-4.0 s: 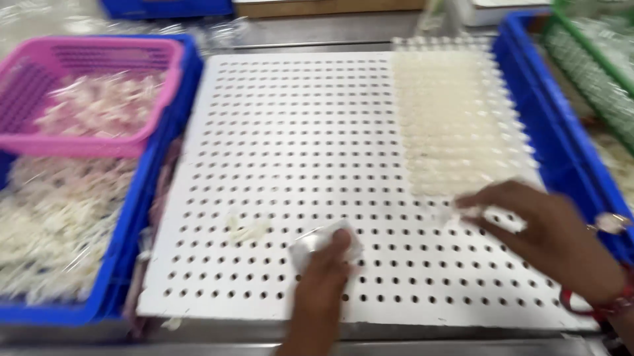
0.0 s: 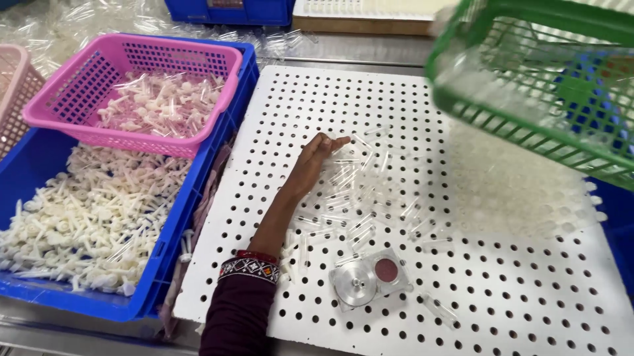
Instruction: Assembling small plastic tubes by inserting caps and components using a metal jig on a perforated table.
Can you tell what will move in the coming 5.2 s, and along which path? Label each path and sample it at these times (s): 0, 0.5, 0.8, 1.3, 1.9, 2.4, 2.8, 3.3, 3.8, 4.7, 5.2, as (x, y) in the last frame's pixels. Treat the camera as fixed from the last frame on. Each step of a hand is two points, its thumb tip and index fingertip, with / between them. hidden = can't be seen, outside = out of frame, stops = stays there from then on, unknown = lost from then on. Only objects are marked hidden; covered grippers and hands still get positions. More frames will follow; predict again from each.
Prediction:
green plastic basket: hidden hidden (633, 96) outside stops
clear plastic tube: (439, 311) (439, 311) (439, 311) (426, 295) (411, 259) (421, 280) (411, 307) (613, 242) hidden hidden hidden
white plastic spike cap: hidden hidden hidden (307, 132) (334, 332) (372, 322) (389, 315) (583, 240) hidden hidden hidden
clear plastic tube: hidden hidden hidden hidden hidden hidden hidden hidden hidden (371, 299) (431, 275)
left hand: (328, 139)/(331, 153) (330, 142)/(333, 155) (327, 143)/(333, 154) (300, 140)/(309, 146) (335, 340)/(334, 329) (369, 333)/(367, 316) (384, 322)/(388, 307) (294, 291)/(279, 267) (295, 294)/(274, 270) (286, 295)/(297, 282) (285, 274)/(279, 250)

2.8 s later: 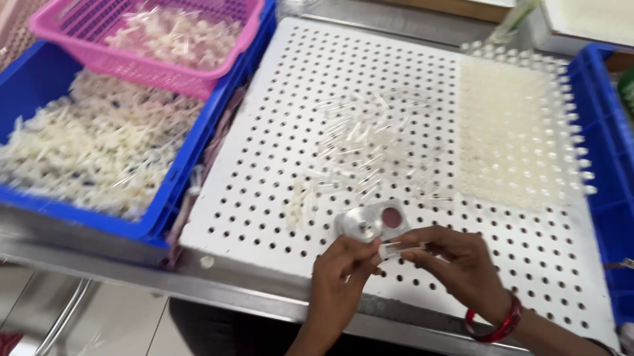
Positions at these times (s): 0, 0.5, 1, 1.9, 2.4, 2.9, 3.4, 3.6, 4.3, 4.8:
clear plastic tube: (402, 247) (578, 209) hidden hidden hidden hidden hidden hidden hidden hidden
white plastic spike cap: (382, 251) (554, 206) hidden hidden hidden hidden hidden hidden hidden hidden
clear plastic tube: hidden hidden hidden (366, 238) (421, 224) (390, 215) (397, 246) (402, 244) (506, 203) hidden
white plastic spike cap: hidden hidden hidden hidden hidden (298, 269) (379, 250) (388, 247) hidden hidden
left hand: (378, 257)/(382, 245) (291, 231)/(279, 208) (292, 233)/(274, 208) (289, 226)/(300, 216) (286, 211)/(282, 189) (311, 263)/(312, 251) (374, 254)/(376, 240) (383, 258)/(389, 244) (300, 221)/(301, 203) (303, 264)/(304, 252)
right hand: (406, 254)/(399, 242) (564, 211)/(576, 204) (535, 213)/(547, 196) (384, 239)/(365, 237) (429, 233)/(424, 216) (396, 229)/(385, 203) (411, 251)/(410, 233) (422, 245)/(412, 233) (497, 208)/(500, 194) (413, 216)/(407, 192)

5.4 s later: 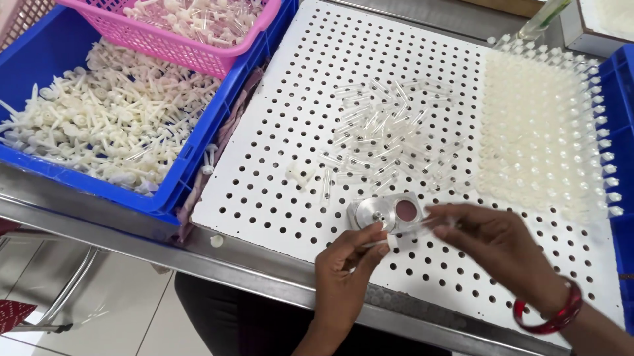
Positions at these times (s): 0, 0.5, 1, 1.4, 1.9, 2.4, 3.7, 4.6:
clear plastic tube: (421, 228) (432, 245) hidden hidden hidden hidden hidden hidden
white plastic spike cap: (388, 241) (410, 246) hidden hidden hidden hidden hidden hidden
clear plastic tube: hidden hidden hidden (461, 181) (415, 211) (429, 253) hidden hidden
white plastic spike cap: hidden hidden hidden (319, 205) (361, 246) (406, 255) hidden hidden
clear plastic tube: hidden hidden hidden hidden hidden hidden (433, 211) (398, 240)
white plastic spike cap: hidden hidden hidden hidden hidden hidden (318, 162) (380, 241)
left hand: (384, 250)/(385, 233) (390, 243)/(390, 224) (302, 187)/(295, 169) (317, 225)/(311, 219) (356, 260)/(362, 248) (399, 261)/(405, 249) (326, 193)/(328, 167) (370, 249)/(369, 234)
right hand: (438, 236)/(430, 216) (456, 244)/(447, 232) (546, 203)/(557, 192) (462, 198)/(459, 177) (419, 226)/(412, 197) (434, 262)/(429, 245) (439, 222)/(434, 202) (418, 241)/(408, 225)

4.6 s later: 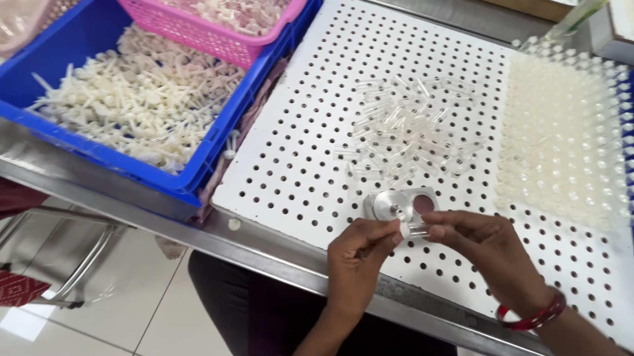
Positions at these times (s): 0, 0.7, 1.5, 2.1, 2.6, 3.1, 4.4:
clear plastic tube: (419, 230) (537, 220) hidden hidden hidden hidden hidden
white plastic spike cap: (402, 229) (515, 216) hidden hidden hidden hidden hidden
clear plastic tube: hidden hidden hidden (435, 200) (444, 228) (425, 244) hidden
white plastic spike cap: (229, 150) (229, 150) (238, 143) (370, 231) (416, 230) (388, 258) hidden
left hand: (391, 237)/(391, 222) (275, 188)/(263, 172) (238, 164)/(229, 157) (363, 242)/(371, 229) (411, 239)/(410, 222) (380, 257)/(379, 246) (299, 207)/(304, 196)
right hand: (440, 232)/(430, 217) (524, 229)/(530, 214) (435, 228)/(433, 197) (445, 210)/(435, 191) (461, 229)/(451, 214) (441, 247)/(437, 235) (490, 152)/(492, 148)

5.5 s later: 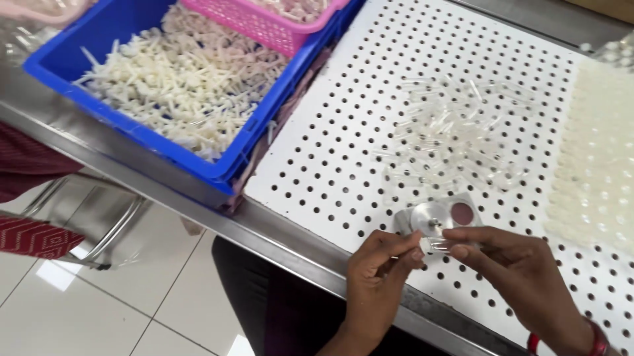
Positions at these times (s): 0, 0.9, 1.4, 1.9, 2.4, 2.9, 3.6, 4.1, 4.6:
clear plastic tube: (445, 245) outside hidden hidden hidden hidden hidden hidden hidden
white plastic spike cap: (425, 245) (626, 262) hidden hidden hidden hidden hidden hidden hidden
clear plastic tube: hidden hidden hidden (514, 199) (480, 221) (481, 249) outside (588, 279) (589, 271)
white plastic spike cap: (271, 130) hidden hidden (349, 207) (431, 250) (465, 246) (623, 297) (574, 282) (566, 280)
left hand: (418, 254)/(419, 237) (288, 158)/(304, 141) (269, 142)/(276, 140) (314, 223)/(341, 202) (415, 260)/(421, 248) (451, 254)/(461, 240) (424, 279)/(432, 264) (530, 295)/(542, 277) (519, 295)/(520, 274)
right hand: (455, 249)/(452, 236) (632, 279)/outside (585, 230)/(596, 218) (505, 212)/(503, 185) (484, 236)/(481, 206) (487, 259)/(482, 242) outside (603, 286)/(588, 249) (609, 276)/(592, 233)

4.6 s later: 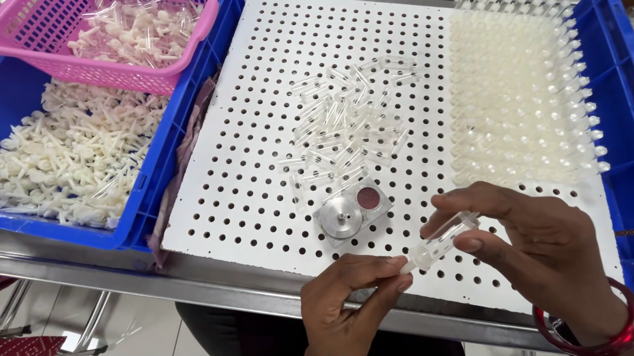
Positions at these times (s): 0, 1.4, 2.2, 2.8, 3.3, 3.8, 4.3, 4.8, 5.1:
clear plastic tube: (446, 238) (373, 200) (400, 214) (419, 216) (419, 216) (414, 214) (413, 216) (363, 263) (298, 224)
white plastic spike cap: (415, 262) (373, 227) (389, 239) (395, 241) (396, 240) (394, 241) (393, 241) (344, 244) (252, 249)
left hand: (405, 279)/(397, 261) (368, 239)/(387, 225) (386, 252)/(395, 235) (397, 256)/(387, 250) (398, 256)/(388, 251) (399, 259)/(389, 254) (396, 257)/(388, 250) (339, 259)/(343, 247) (254, 260)/(267, 252)
right hand: (460, 239)/(441, 199) (438, 240)/(423, 217) (443, 228)/(430, 202) (451, 218)/(436, 175) (451, 218)/(436, 176) (437, 219)/(430, 174) (432, 220)/(426, 176) (358, 265)/(359, 251) (298, 244)/(286, 210)

